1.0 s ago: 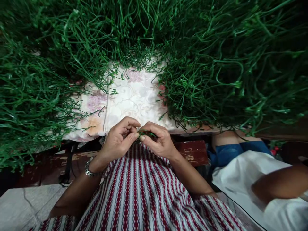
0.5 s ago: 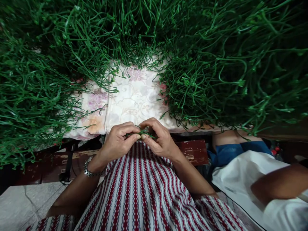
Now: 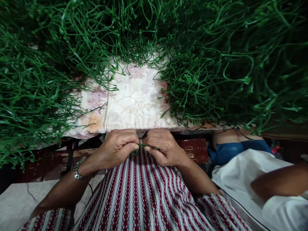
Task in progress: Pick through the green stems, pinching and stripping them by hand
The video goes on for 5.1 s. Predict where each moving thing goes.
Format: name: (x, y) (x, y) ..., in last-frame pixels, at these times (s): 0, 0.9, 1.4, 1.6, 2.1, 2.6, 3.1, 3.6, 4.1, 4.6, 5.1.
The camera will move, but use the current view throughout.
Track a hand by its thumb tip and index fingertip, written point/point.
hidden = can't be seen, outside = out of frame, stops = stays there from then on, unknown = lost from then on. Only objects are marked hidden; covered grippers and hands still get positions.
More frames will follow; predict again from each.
small bunch of green stems: (142, 146) (140, 128) (128, 120) (125, 119) (131, 122) (137, 119) (136, 121) (136, 121) (136, 124) (136, 127) (139, 155)
left hand: (133, 140)/(131, 148) (136, 122)/(134, 127) (128, 102)/(123, 106) (132, 102)/(127, 105) (130, 100)/(127, 105) (131, 122)/(129, 124) (128, 121)/(130, 124) (132, 127)/(131, 125) (134, 126)/(131, 127) (129, 126)/(128, 131) (123, 148)/(125, 158)
right hand: (151, 145)/(151, 149) (137, 131)/(142, 137) (155, 131)/(152, 133) (158, 126)/(154, 130) (131, 124)/(133, 127) (134, 123)/(134, 121) (137, 124)/(136, 126) (135, 124)/(135, 127) (135, 124)/(137, 127) (137, 128)/(138, 132) (150, 149)/(147, 154)

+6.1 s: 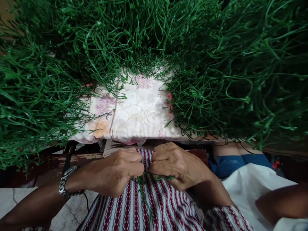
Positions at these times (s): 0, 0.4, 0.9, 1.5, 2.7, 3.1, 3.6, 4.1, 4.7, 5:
small bunch of green stems: (146, 178) (144, 149) (148, 151) (131, 176) (135, 146) (158, 128) (163, 132) (150, 140) (143, 143) (143, 158)
left hand: (126, 170)/(128, 182) (138, 144)/(134, 152) (134, 147)/(135, 157) (124, 165)/(119, 176) (136, 138)/(133, 147) (157, 120)/(154, 124) (161, 124)/(158, 129) (147, 135)/(145, 135) (134, 140)/(137, 145) (134, 153)/(133, 162)
right hand: (163, 172)/(165, 181) (147, 151)/(144, 152) (143, 149)/(146, 154) (157, 179)/(163, 182) (163, 160)/(163, 160) (157, 132)/(153, 125) (159, 136)/(161, 133) (148, 141)/(149, 137) (147, 143)/(141, 142) (152, 155)/(148, 159)

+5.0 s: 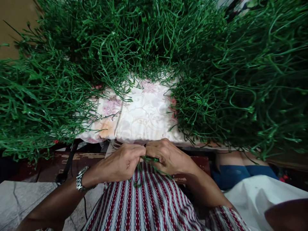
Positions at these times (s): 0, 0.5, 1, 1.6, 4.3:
small bunch of green stems: (146, 160) (137, 180) (143, 136) (142, 140) hidden
left hand: (137, 155)/(136, 163) (132, 159)/(131, 171) (137, 129)/(136, 131) (137, 124)/(132, 126) unknown
right hand: (154, 157)/(150, 161) (160, 155)/(163, 160) (139, 141)/(138, 132) (139, 145)/(141, 150) (139, 74)/(136, 75)

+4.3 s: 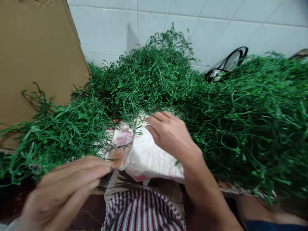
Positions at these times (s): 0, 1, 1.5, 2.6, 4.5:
right hand: (152, 122)/(150, 121) (155, 173)/(149, 172) (156, 172)/(153, 161) (177, 144)/(171, 144) (171, 141)/(173, 149)

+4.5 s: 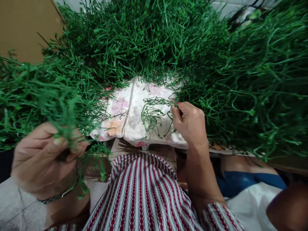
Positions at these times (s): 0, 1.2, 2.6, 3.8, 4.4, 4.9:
tangled bunch of budded green stems: hidden (139, 145) (140, 152) (142, 158) (140, 153) (139, 155)
right hand: (173, 106)/(175, 115) (141, 142)/(140, 140) (142, 151)/(140, 147) (145, 154)/(145, 157) (152, 136)/(147, 136) (141, 152)/(146, 155)

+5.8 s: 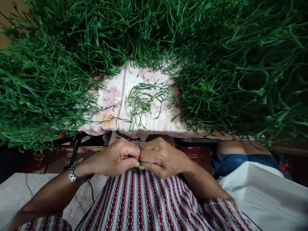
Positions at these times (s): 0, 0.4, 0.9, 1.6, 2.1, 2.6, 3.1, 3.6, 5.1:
tangled bunch of budded green stems: (141, 165) (126, 149) (134, 142) (138, 141) (132, 146) (135, 144) (137, 146) (137, 143) (128, 142)
left hand: (139, 160)/(127, 168) (133, 134)/(127, 142) (138, 121)/(135, 127) (138, 131)/(137, 131) (131, 132)/(132, 136) (135, 137)/(135, 139) (136, 137)/(138, 138) (137, 134)/(138, 136) (127, 124)/(126, 125)
right hand: (140, 166)/(150, 167) (155, 137)/(154, 141) (140, 136)/(138, 134) (142, 134)/(141, 133) (150, 131)/(147, 129) (135, 144)/(136, 134) (137, 143)/(143, 121) (138, 139)/(134, 130) (130, 143)/(130, 131)

